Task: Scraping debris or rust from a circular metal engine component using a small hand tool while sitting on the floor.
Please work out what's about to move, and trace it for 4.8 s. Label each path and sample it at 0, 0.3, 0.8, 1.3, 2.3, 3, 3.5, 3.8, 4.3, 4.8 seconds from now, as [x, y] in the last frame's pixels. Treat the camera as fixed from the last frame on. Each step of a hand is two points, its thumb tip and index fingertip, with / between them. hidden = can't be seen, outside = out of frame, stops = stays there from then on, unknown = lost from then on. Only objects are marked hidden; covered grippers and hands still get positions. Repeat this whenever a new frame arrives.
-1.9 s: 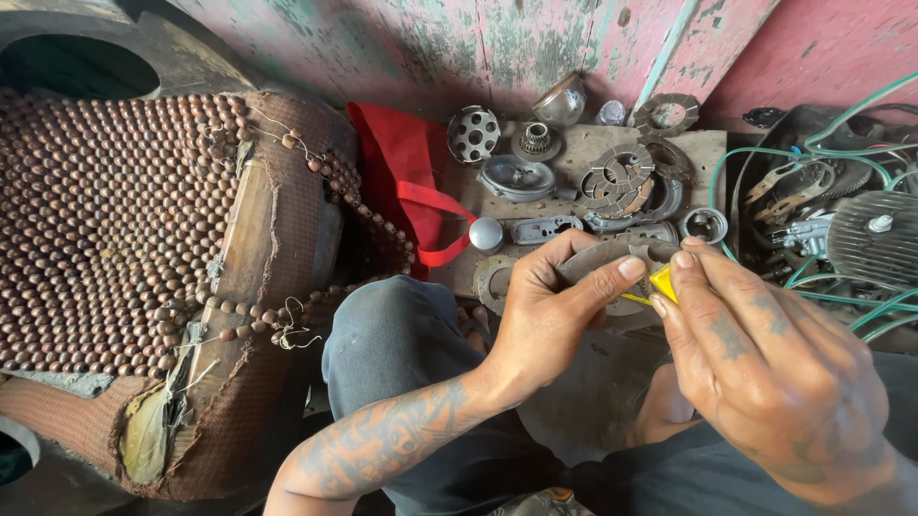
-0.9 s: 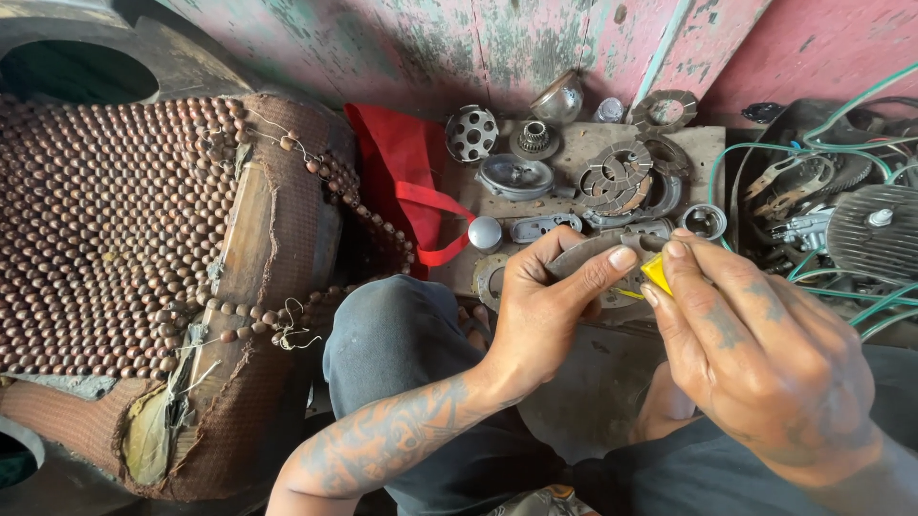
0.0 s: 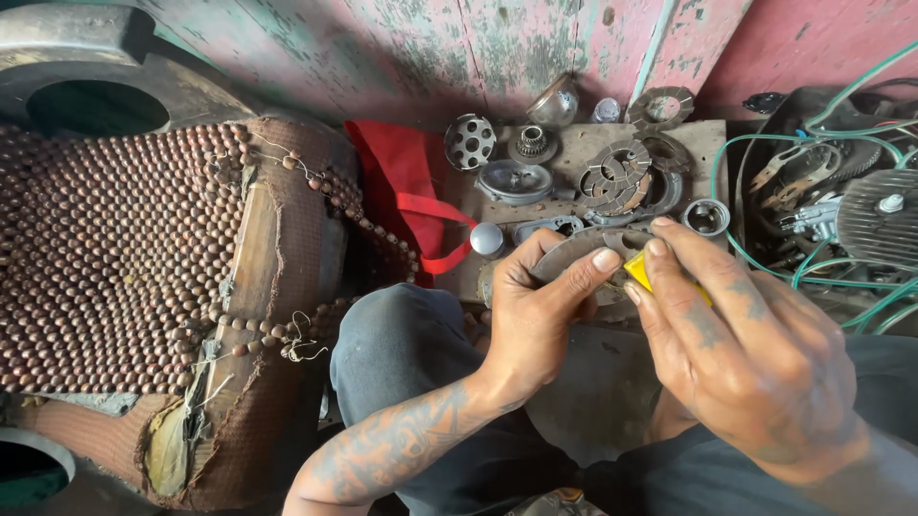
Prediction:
ring-shaped metal clutch plate: [598, 268] [597, 270] [589, 267] [587, 263] [597, 271] [586, 265] [579, 243] [605, 259] stops
yellow utility knife: [650, 274] [648, 276] [638, 275] [628, 262] [659, 253] [786, 230] [870, 223] [719, 260] [698, 260] [719, 257]
left hand: [609, 257]/[573, 283] [609, 259]/[570, 282] [601, 257]/[556, 286] [591, 244]/[554, 276] [596, 252]/[575, 275] [526, 219]/[539, 251] [512, 210]/[500, 252] [548, 228]/[538, 268] [551, 226]/[539, 268] [555, 222]/[534, 264]
right hand: [640, 285]/[654, 254] [643, 283]/[655, 258] [636, 281]/[648, 256] [625, 270]/[638, 240] [653, 254]/[666, 218] [739, 221]/[731, 210] [797, 215]/[775, 196] [701, 257]/[712, 247] [687, 248]/[702, 243] [700, 260]/[711, 249]

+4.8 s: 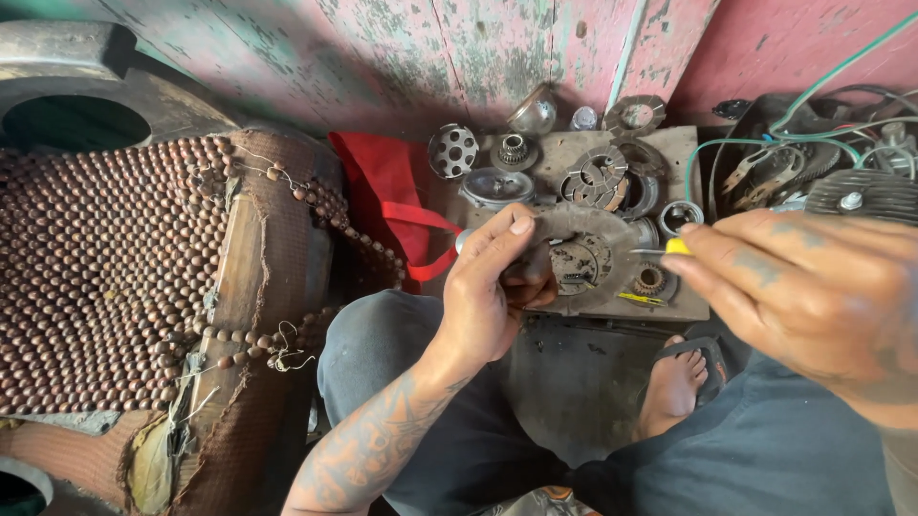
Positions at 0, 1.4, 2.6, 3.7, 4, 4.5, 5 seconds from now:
ring-shaped metal clutch plate: [572, 259] [540, 228] [531, 224] [505, 211] [486, 207] [492, 213] [488, 217]
yellow utility knife: [681, 248] [626, 266] [627, 256] [680, 252] [614, 272] [591, 274] [591, 276]
left hand: [528, 219]/[510, 261] [467, 210]/[479, 250] [459, 208]/[468, 248] [428, 211]/[472, 228] [404, 220]/[456, 233] [410, 230]/[463, 245] [405, 239]/[460, 249]
right hand: [664, 252]/[674, 241] [608, 275]/[630, 256] [606, 267]/[629, 252] [669, 257]/[670, 234] [614, 285]/[618, 249] [589, 286]/[598, 263] [586, 291]/[595, 267]

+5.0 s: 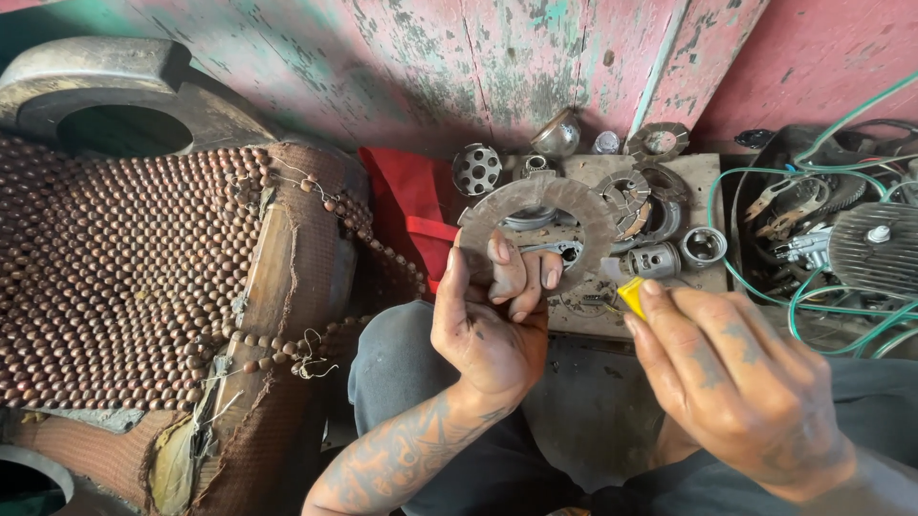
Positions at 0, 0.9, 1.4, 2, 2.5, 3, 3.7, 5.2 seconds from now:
ring-shaped metal clutch plate: [536, 236] [551, 242] [561, 244] [559, 242] [560, 243] [562, 240] stops
yellow utility knife: [635, 298] [634, 290] [635, 313] [642, 300] [652, 292] [648, 295] [652, 288] [649, 282]
left hand: [454, 254]/[508, 267] [466, 256]/[519, 272] [487, 247]/[514, 283] [491, 246]/[508, 285] [489, 245]/[507, 282] stops
right hand: [630, 313]/[640, 290] [639, 308]/[643, 282] [637, 323]/[640, 305] [650, 312]/[648, 290] [656, 305]/[662, 278] [655, 310]/[657, 282] [655, 305]/[657, 279] [643, 305]/[650, 278]

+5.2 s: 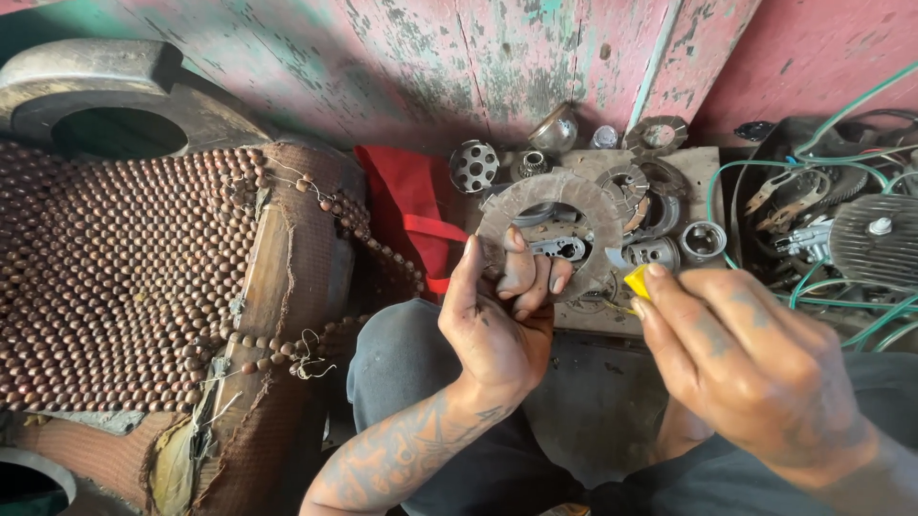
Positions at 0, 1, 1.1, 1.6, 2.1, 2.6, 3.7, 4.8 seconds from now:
ring-shaped metal clutch plate: [549, 236] [546, 236] [551, 249] [553, 228] [645, 252] [689, 351] [636, 320] [640, 310]
yellow utility knife: [640, 282] [651, 269] [644, 278] [675, 309] [768, 275] [818, 280] [710, 335] [709, 328]
left hand: [474, 242]/[515, 271] [470, 247]/[508, 287] [467, 255]/[511, 301] [471, 246]/[513, 250] [545, 286]/[614, 303] [604, 295]/[708, 343] [569, 285]/[682, 268] [581, 282]/[668, 265]
right hand: [634, 305]/[641, 278] [648, 279]/[658, 259] [647, 285]/[655, 266] [635, 288]/[640, 255] [699, 256]/[748, 197] [720, 308]/[749, 228] [686, 332]/[704, 308] [693, 326]/[695, 296]

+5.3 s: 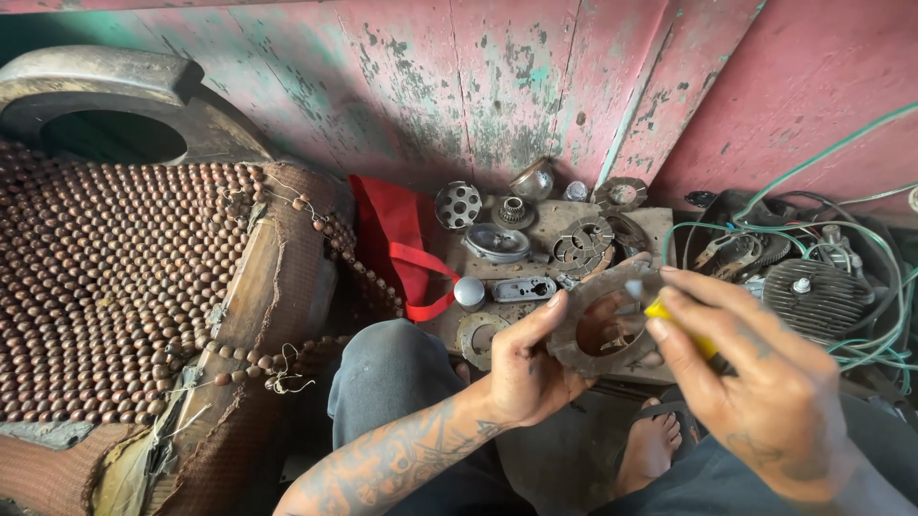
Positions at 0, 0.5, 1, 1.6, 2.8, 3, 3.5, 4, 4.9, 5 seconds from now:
yellow utility knife: [677, 324] [671, 319] [677, 320] [653, 339] [654, 321] [651, 321] [651, 313] [643, 326] [663, 304] [708, 300]
left hand: [565, 294]/[634, 280] [563, 290]/[634, 251] [553, 285]/[620, 270] [561, 305]/[634, 269] [564, 305]/[625, 274] [567, 306]/[625, 272] [567, 310]/[623, 270] [569, 313]/[625, 270] [566, 300]/[632, 271] [557, 288]/[636, 271]
right hand: [664, 316]/[666, 295] [652, 322]/[655, 303] [663, 320]/[664, 293] [643, 341]/[646, 313] [639, 320]/[640, 296] [640, 320]/[640, 293] [634, 319]/[634, 293] [635, 325]/[636, 303] [669, 314]/[666, 290] [710, 302]/[704, 277]

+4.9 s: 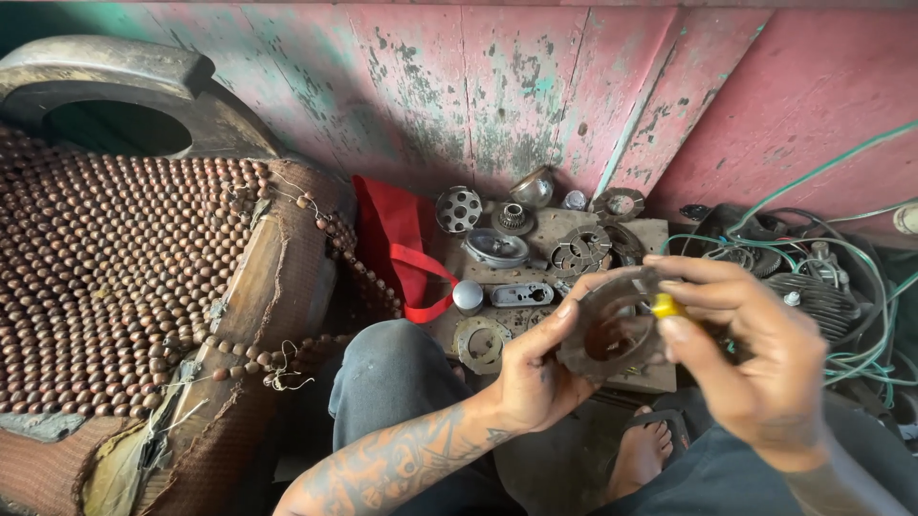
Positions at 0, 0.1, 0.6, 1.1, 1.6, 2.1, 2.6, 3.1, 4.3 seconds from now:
ring-shaped metal clutch plate: [617, 324] [616, 325] [592, 305] [563, 251] [577, 255] [549, 251] [556, 258] [568, 270] [569, 268]
yellow utility knife: [668, 308] [712, 305] [786, 301] [697, 275] [678, 333] [689, 322] [669, 329] [675, 326] [649, 322]
left hand: [575, 302]/[637, 277] [564, 290]/[640, 277] [534, 283]/[622, 266] [546, 267]/[567, 228] [558, 282]/[580, 224] [530, 285]/[550, 220] [536, 292]/[553, 228] [554, 310]/[566, 248] [552, 302]/[563, 248]
right hand: [674, 318]/[672, 295] [714, 307]/[707, 283] [808, 297]/[787, 236] [696, 287]/[687, 254] [659, 340]/[654, 317] [671, 322]/[668, 311] [655, 329]/[656, 314] stops

